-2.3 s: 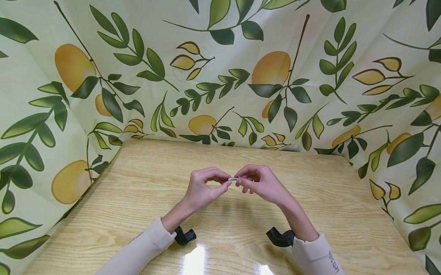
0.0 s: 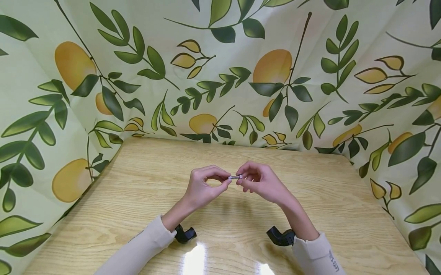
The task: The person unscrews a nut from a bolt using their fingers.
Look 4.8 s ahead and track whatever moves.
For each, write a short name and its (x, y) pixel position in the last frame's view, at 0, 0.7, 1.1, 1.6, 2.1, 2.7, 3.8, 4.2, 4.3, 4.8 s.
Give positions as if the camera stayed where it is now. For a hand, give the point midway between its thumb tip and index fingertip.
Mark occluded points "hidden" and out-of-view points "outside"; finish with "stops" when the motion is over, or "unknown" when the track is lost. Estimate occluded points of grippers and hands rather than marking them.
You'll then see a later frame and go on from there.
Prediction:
silver metal bolt: (234, 177) (234, 177) (234, 176) (233, 176) (233, 175) (228, 171) (220, 162) stops
small metal nut: (240, 176) (241, 177) (241, 176) (239, 176) (242, 174) (243, 175) (249, 174) (251, 173) (251, 173) hidden
left hand: (232, 181) (232, 181) (232, 181) (232, 180) (231, 179) (226, 174) (220, 162) (220, 164) (219, 164) (215, 165)
right hand: (240, 180) (240, 180) (240, 180) (239, 179) (241, 178) (243, 180) (251, 178) (251, 178) (250, 178) (237, 170)

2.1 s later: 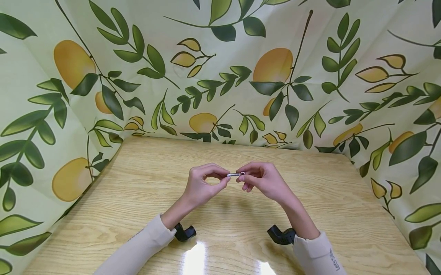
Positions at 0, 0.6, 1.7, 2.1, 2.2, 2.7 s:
silver metal bolt: (233, 175) (228, 170) (220, 161) stops
small metal nut: (243, 173) (243, 174) (249, 174) (252, 172) (251, 173) hidden
left hand: (232, 179) (227, 173) (220, 161) (220, 163) (219, 163) (215, 164)
right hand: (241, 177) (243, 179) (251, 177) (251, 178) (250, 177) (238, 170)

